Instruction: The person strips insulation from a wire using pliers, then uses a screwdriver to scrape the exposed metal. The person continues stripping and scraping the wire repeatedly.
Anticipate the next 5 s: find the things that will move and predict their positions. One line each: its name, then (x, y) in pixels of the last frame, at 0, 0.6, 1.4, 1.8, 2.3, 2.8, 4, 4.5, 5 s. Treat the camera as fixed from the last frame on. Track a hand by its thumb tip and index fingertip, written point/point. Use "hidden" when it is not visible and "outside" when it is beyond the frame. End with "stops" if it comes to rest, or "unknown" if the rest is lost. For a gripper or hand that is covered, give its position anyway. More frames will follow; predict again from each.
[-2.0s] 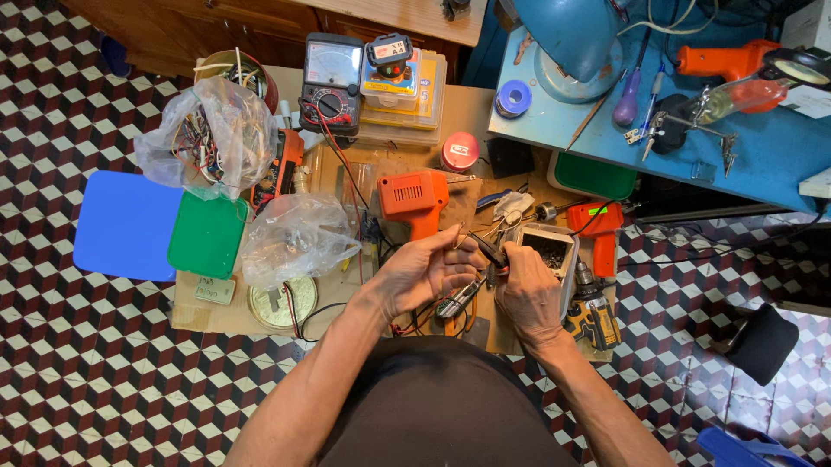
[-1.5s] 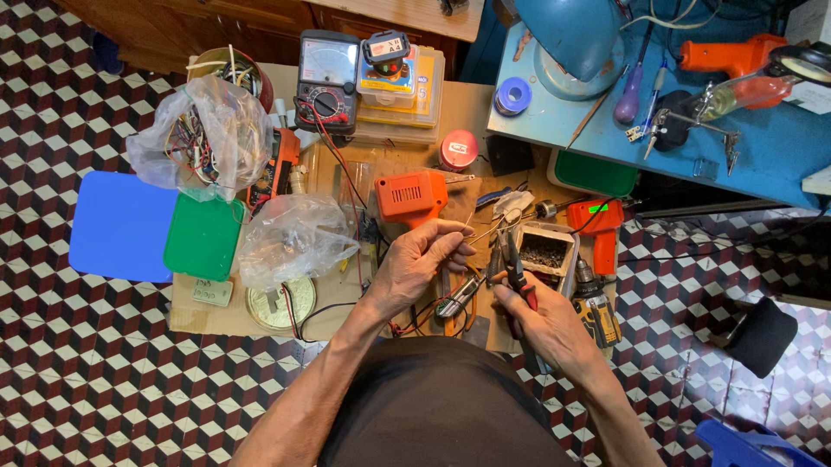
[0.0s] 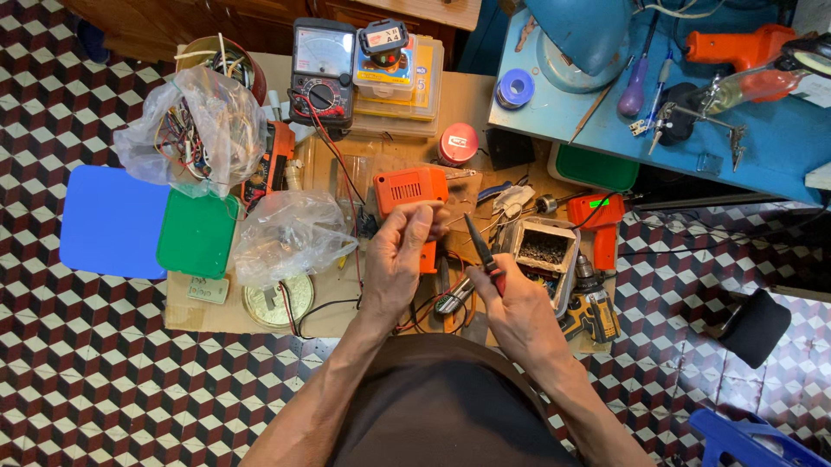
red and black needle-nose pliers: (490, 262) (499, 269) (489, 270) (490, 271) (489, 275) (488, 280) (513, 272) (511, 271) (504, 266)
short bent copper wire: (441, 223) (468, 219) (462, 223) (464, 226) (469, 229) (472, 233) (491, 228) (486, 228) (477, 232)
left hand: (427, 210)/(443, 201) (460, 237)/(462, 225) (455, 233)/(459, 229) (459, 234)/(470, 224) (457, 234)/(466, 228) (461, 239)/(471, 239) (476, 243)/(486, 238) (472, 236)/(481, 237) (467, 229)/(476, 233)
right hand: (477, 278)/(485, 284) (483, 279)/(485, 291) (477, 283)/(467, 284) (475, 281)/(477, 304) (471, 280)/(471, 305) (468, 293)/(467, 313) (490, 283)/(489, 275) (493, 281)/(493, 272) (488, 280)/(497, 288)

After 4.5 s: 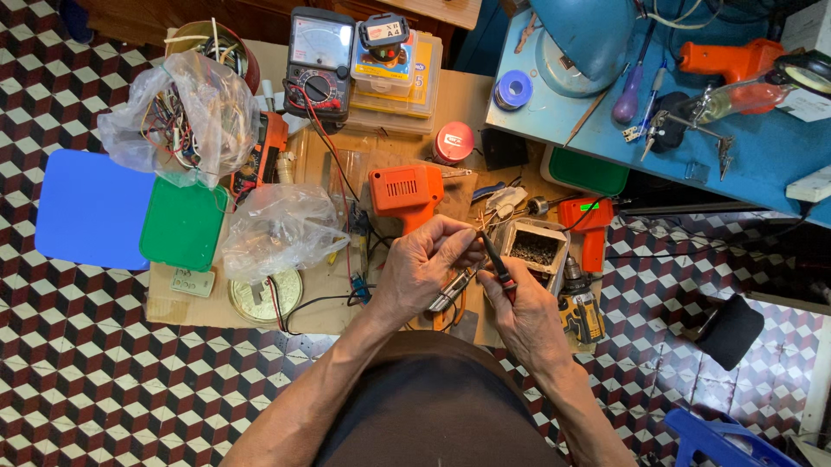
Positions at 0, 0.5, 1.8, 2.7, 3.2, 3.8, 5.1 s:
red and black needle-nose pliers: (503, 272) (494, 268) (513, 269) (510, 283) (506, 267) (515, 270) (518, 258)
short bent copper wire: (480, 228) (471, 233) (491, 229) (481, 227) (479, 225) (484, 227) (499, 227)
left hand: (467, 236)/(475, 238) (462, 230)/(469, 234) (476, 231)/(483, 235) (470, 232)/(470, 225) (472, 234)/(472, 224) (476, 239)/(478, 233) (503, 233)/(479, 239)
right hand: (485, 282)/(484, 273) (479, 281)/(487, 290) (503, 282)/(512, 290) (501, 296)/(496, 295) (501, 285)/(498, 264) (500, 278)/(513, 277) (528, 262)/(531, 265)

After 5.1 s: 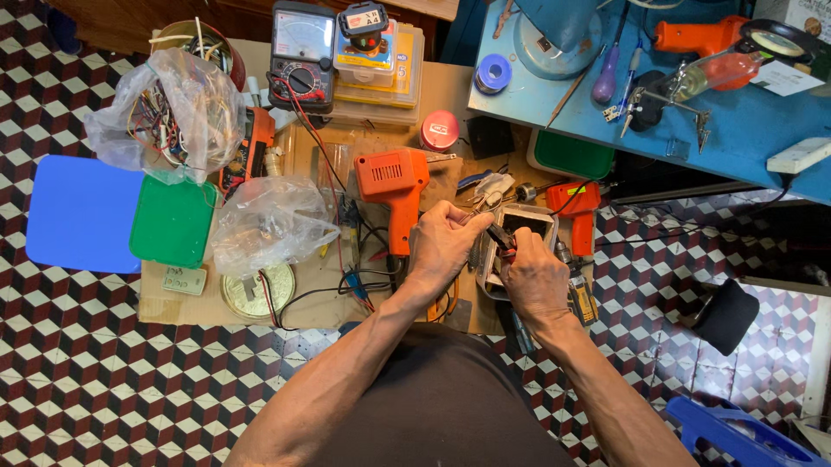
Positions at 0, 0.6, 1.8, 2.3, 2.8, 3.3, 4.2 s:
short bent copper wire: (486, 211) (481, 201) (473, 200) stops
left hand: (489, 217)/(467, 225) (464, 205)/(484, 215) (461, 203)/(463, 200) stops
right hand: (517, 246)/(520, 248) (490, 253)/(488, 264) (488, 261)/(479, 251) (491, 259)/(484, 261) (488, 253)/(491, 246) (495, 252)/(500, 238) (483, 253)/(489, 250)

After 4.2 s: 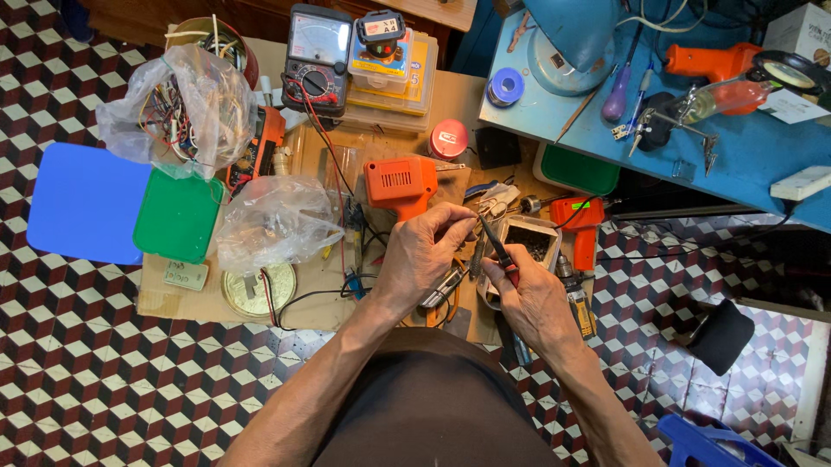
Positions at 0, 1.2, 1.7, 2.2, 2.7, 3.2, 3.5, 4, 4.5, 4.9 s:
red and black needle-nose pliers: (505, 261) (494, 253) (495, 270) (479, 277) (502, 258) (486, 249) (487, 248) (493, 246) (509, 261) (511, 275)
short bent copper wire: (476, 215) (465, 212) (480, 213) (468, 203) (454, 187) (459, 193) (459, 196) (464, 197) (487, 200) (495, 208)
left hand: (470, 222)/(473, 216) (473, 224)/(436, 247) (465, 210)/(475, 185) (449, 202)/(464, 197) (434, 197)/(448, 200) (442, 200)/(457, 204) (446, 200)/(460, 207) (450, 200)/(465, 202) (472, 208)/(488, 208) (479, 209)/(495, 215)
right hand: (487, 267)/(493, 264) (517, 257)/(510, 253) (481, 279)/(474, 298) (472, 272)/(427, 276) (498, 268)/(488, 297) (483, 264)/(489, 281) (484, 266)/(486, 284) (486, 264)/(479, 246) (488, 259)/(501, 259) (489, 278)/(491, 287)

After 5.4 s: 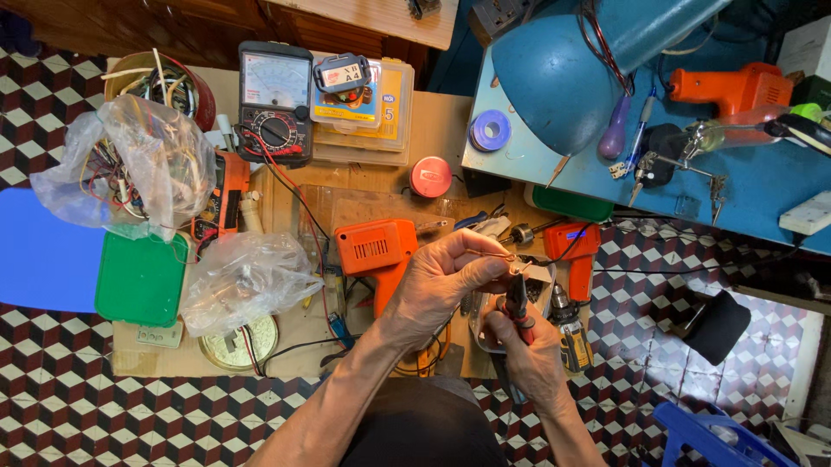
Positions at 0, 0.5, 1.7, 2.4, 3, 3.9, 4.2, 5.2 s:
red and black needle-nose pliers: (518, 307) (503, 284) (509, 324) (525, 254) (518, 254) (499, 312) (491, 323) (494, 337)
short bent copper wire: (506, 259) (498, 250) (506, 274) (475, 254) (465, 268) (470, 267) (465, 275) (470, 285)
left hand: (491, 263)/(500, 257) (483, 266)/(489, 253) (482, 277)/(496, 270) (448, 254)/(459, 264) (463, 291)/(453, 267) (453, 280)/(459, 270) (451, 279)/(460, 273) (453, 281)/(467, 280)
right hand: (493, 316)/(486, 322) (479, 296)/(471, 298) (484, 348)/(477, 361) (496, 265)/(485, 264) (486, 269)/(480, 274) (493, 333)/(477, 330) (483, 346)/(464, 335) (497, 356)/(464, 357)

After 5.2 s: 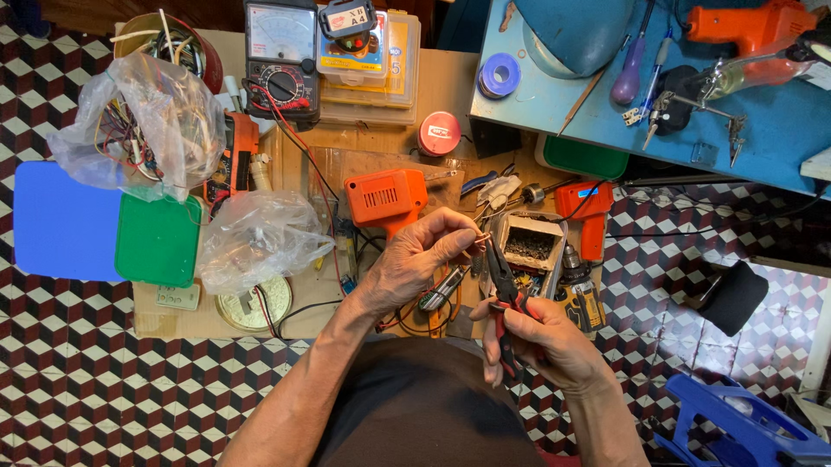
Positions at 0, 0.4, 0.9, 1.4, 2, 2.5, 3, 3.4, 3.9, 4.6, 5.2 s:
red and black needle-nose pliers: (506, 293) (506, 309) (497, 345) (495, 362) (503, 356) (503, 299) (515, 253) (516, 177) (511, 151) (515, 156) (487, 229)
short bent copper wire: (482, 240) (486, 256) (482, 291) (481, 306) (483, 299) (481, 256) (458, 209) (458, 162) (457, 170) (462, 182) (453, 178)
left hand: (464, 236)/(478, 237) (469, 249)/(485, 249) (486, 336)/(483, 293) (497, 331)/(481, 310) (502, 324)/(483, 299) (462, 268)/(478, 253) (442, 208)/(455, 208) (451, 182)/(445, 145) (455, 190)/(449, 134) (451, 196)/(456, 184) (442, 184)/(448, 180)
right hand: (510, 310)/(476, 315) (515, 325)/(494, 355) (504, 364)/(481, 389) (488, 375)/(473, 398) (489, 365)/(475, 386) (501, 315)/(487, 328) (512, 271)/(503, 267) (496, 193)/(484, 192) (478, 173)/(479, 162) (481, 180)/(486, 167) (478, 244)/(463, 270)

